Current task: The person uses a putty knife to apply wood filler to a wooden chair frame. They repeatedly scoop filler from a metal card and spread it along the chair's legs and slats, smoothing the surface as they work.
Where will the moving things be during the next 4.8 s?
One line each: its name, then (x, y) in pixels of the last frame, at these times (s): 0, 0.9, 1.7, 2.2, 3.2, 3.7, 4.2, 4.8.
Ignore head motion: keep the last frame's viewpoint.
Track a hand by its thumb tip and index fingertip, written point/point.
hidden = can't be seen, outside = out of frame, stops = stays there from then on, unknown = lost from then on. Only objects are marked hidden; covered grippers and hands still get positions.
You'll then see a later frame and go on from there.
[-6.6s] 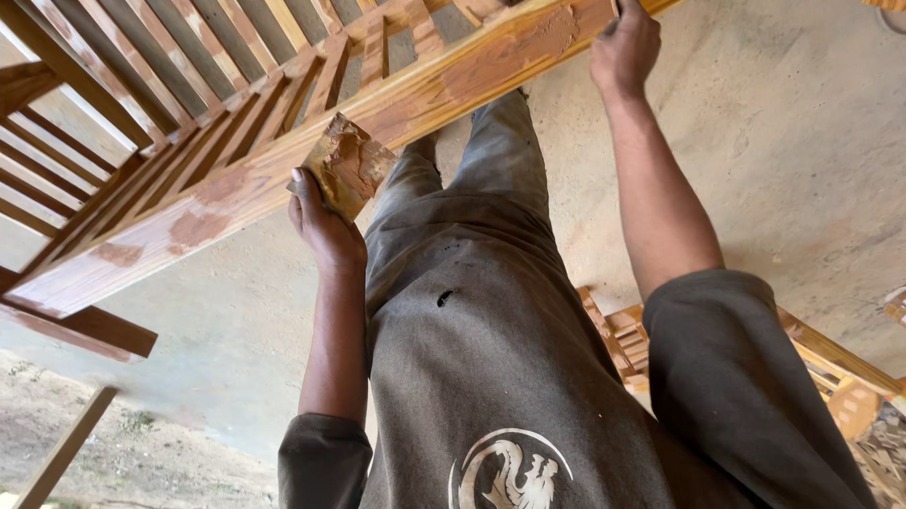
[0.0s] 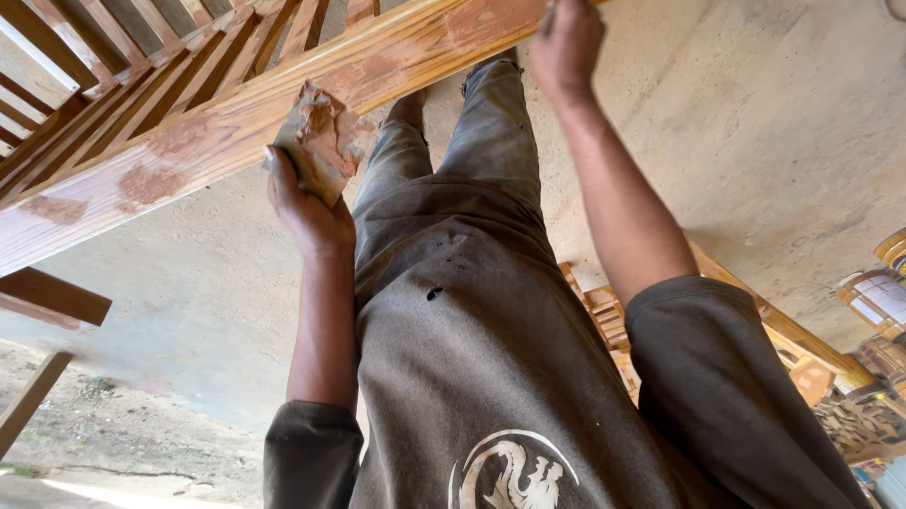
metal card with wood filler: (323, 141) (325, 119) (439, 150) (496, 169) (494, 175) (494, 156) (490, 135) (400, 146)
small flat putty knife: hidden (634, 82) outside outside outside outside outside hidden
left hand: (263, 153)/(287, 123) (264, 122)/(294, 99) (399, 175)/(408, 144) (469, 196)/(469, 176) (466, 199)/(464, 170) (463, 177)/(463, 150) (456, 152)/(461, 122) (368, 162)/(372, 127)

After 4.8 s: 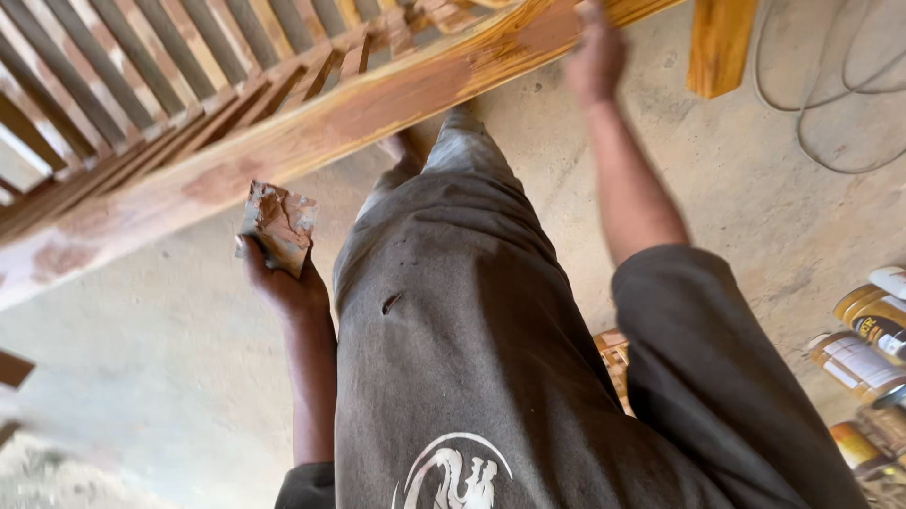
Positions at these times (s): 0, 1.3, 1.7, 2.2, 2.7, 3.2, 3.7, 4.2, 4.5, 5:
metal card with wood filler: (278, 226) (413, 176) (417, 178) (412, 146) (417, 154) (421, 142) (414, 149) (422, 126) (417, 134) (425, 129)
small flat putty knife: hidden (645, 26) outside outside outside outside outside outside outside outside
left hand: (240, 241)/(253, 210) (376, 186)/(383, 169) (383, 191)/(387, 171) (377, 154)/(379, 132) (381, 160)/(387, 140) (386, 147)/(390, 127) (382, 155)/(383, 132) (386, 127)/(387, 108) (380, 132)/(384, 115) (391, 131)/(393, 112)

